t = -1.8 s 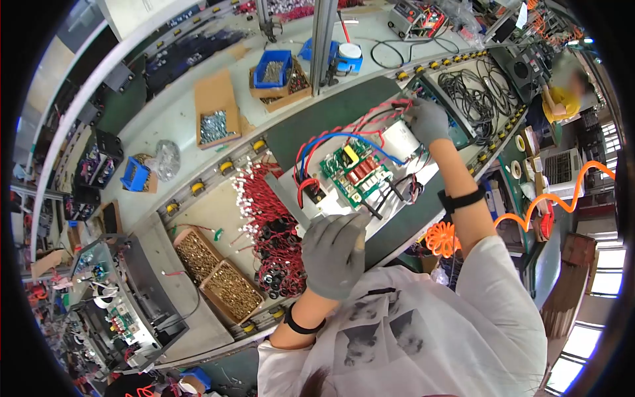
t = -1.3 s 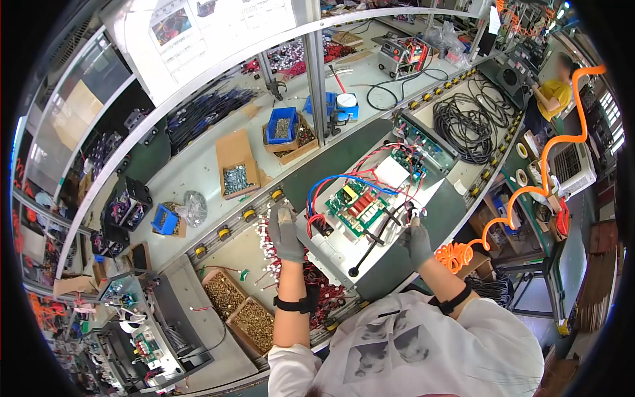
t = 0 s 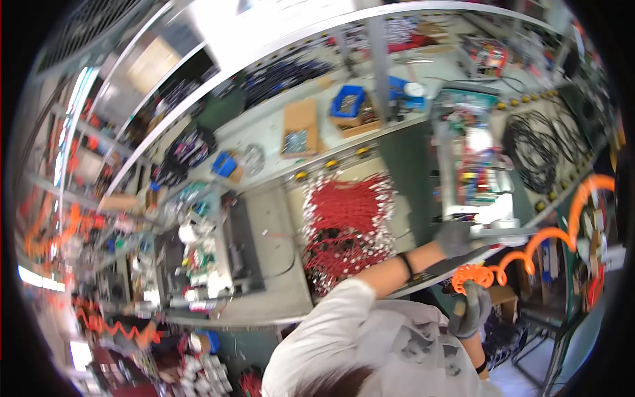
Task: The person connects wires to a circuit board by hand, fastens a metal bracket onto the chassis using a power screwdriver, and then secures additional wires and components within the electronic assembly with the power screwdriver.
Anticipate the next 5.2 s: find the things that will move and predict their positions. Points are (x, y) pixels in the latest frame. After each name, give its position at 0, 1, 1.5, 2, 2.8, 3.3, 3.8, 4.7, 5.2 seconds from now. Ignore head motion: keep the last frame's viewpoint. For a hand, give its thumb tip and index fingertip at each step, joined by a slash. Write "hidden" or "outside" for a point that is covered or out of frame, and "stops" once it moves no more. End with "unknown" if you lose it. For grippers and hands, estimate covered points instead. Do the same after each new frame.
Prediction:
open metal chassis with circuit boards: (474, 169) hidden hidden hidden (550, 129) stops
open metal chassis with circuit boards: (203, 246) (207, 249) (229, 242) (303, 222) (342, 213) stops
left hand: (485, 246)/(482, 232) (191, 287)/(198, 284) (222, 298)/(232, 293) (351, 301)/(344, 281) (317, 231)/(319, 219) (335, 238)/(339, 232) (327, 235)/(327, 228) stops
right hand: (461, 301)/(469, 285) (252, 298)/(246, 283) (288, 277)/(289, 266) (398, 186)/(392, 205) (370, 243)/(357, 235) (363, 251)/(366, 246) (365, 248)/(366, 245) (359, 251)/(362, 250) (358, 258)/(356, 240)

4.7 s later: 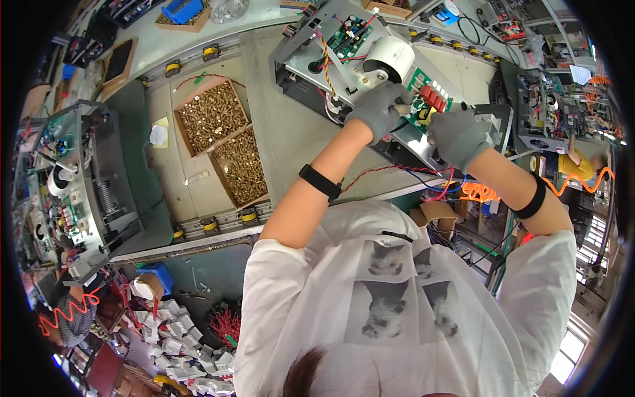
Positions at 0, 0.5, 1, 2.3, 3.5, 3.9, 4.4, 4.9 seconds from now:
left hand: (405, 110)/(404, 102) (405, 109)/(405, 101) (404, 110)/(404, 102) (436, 132)/(427, 132) (414, 121)/(410, 120) (415, 121)/(409, 121) (409, 128)/(406, 119) (406, 131)/(400, 121)
right hand: (441, 141)/(443, 140) (427, 148)/(432, 126) (428, 138)/(437, 122) (433, 142)/(429, 141) (425, 111)/(419, 107) (425, 115)/(423, 111) (423, 110)/(423, 110) (423, 118)/(424, 116)

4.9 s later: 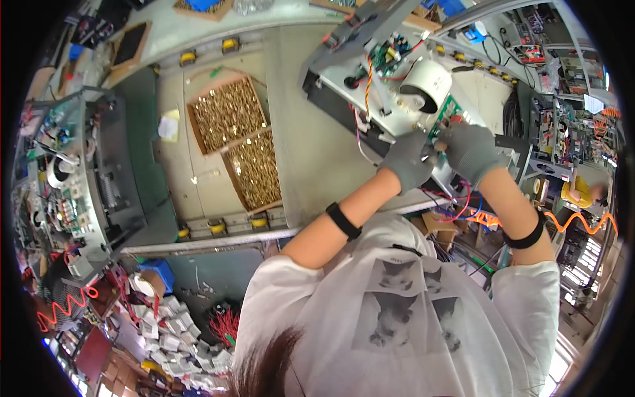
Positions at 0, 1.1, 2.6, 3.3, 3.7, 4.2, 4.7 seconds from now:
black sleeved wire with white connector: hidden (390, 88) (390, 88) (390, 88) (390, 88) (370, 109) (367, 109)
left hand: (430, 158)/(426, 147) (385, 96)/(363, 91) (394, 43)/(406, 20) (370, 50)/(375, 19) (372, 51)/(377, 20) (348, 89)/(341, 76) (336, 62)/(344, 70)
right hand: (449, 148)/(450, 145) (396, 34)/(394, 31) (394, 38)/(391, 31) (391, 37)/(393, 30) (388, 30)/(385, 30) (378, 82)/(378, 69) (379, 150)/(377, 124)

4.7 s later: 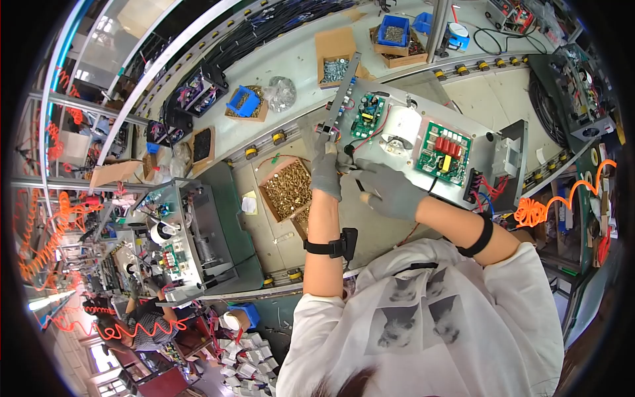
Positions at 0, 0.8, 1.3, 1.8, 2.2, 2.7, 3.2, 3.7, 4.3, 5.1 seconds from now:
black sleeved wire with white connector: (349, 167) (346, 193) (344, 196) (344, 195) (346, 195) (376, 154) stops
left hand: (329, 140)/(340, 142) (354, 161)/(352, 156) (353, 153)/(356, 156) (350, 148)/(352, 156) (351, 147)/(353, 152) (347, 148)/(333, 144) (350, 146)/(337, 144) (359, 142)/(356, 138) (346, 145)/(336, 141) (333, 142)/(304, 140)
right hand: (367, 191)/(363, 173) (363, 155)/(366, 151) (364, 144)/(363, 137) (365, 116)/(352, 100) (351, 135)/(340, 122) (351, 129)/(345, 123) (365, 105)/(367, 96) (349, 134)/(347, 111) (345, 125)/(354, 125) (360, 103)/(363, 96)

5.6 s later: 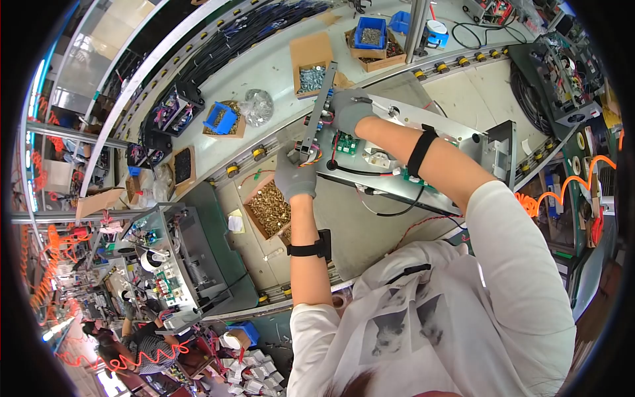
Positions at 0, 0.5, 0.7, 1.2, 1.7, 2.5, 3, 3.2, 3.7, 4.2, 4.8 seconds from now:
left hand: (316, 154)/(293, 145) (316, 151)/(294, 148) (317, 150)/(295, 148) (316, 153)/(295, 150) (317, 154)/(293, 150) (329, 157)/(322, 155) (325, 155)/(321, 159) (332, 160)/(324, 159) (333, 165)/(323, 163) (327, 161)/(323, 164) (334, 164)/(326, 158)
right hand: (337, 121)/(339, 105) (336, 116)/(338, 109) (334, 116)/(337, 107) (337, 120)/(338, 111) (328, 121)/(337, 107) (350, 134)/(340, 124) (353, 141)/(343, 138) (351, 141)/(338, 137) (346, 145)/(332, 139) (349, 150)/(333, 141) (348, 153)/(334, 148)

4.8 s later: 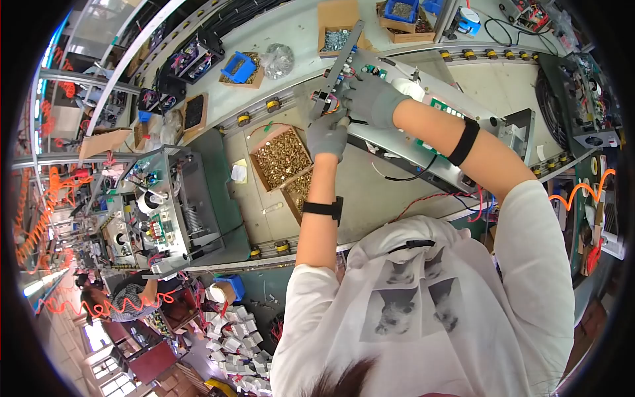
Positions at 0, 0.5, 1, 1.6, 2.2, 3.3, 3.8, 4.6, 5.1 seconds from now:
left hand: (348, 119)/(341, 112) (356, 136)/(352, 121) (366, 116)/(361, 111) (342, 105)/(340, 118) (326, 98)/(317, 71) (319, 98)/(326, 66) (325, 94)/(327, 63) (328, 99)/(331, 60) (330, 98)/(328, 65)
right hand: (364, 109)/(351, 102) (380, 101)/(366, 92) (383, 114)/(383, 109) (357, 118)/(351, 103) (357, 84)/(355, 84) (350, 83)/(356, 78) stops

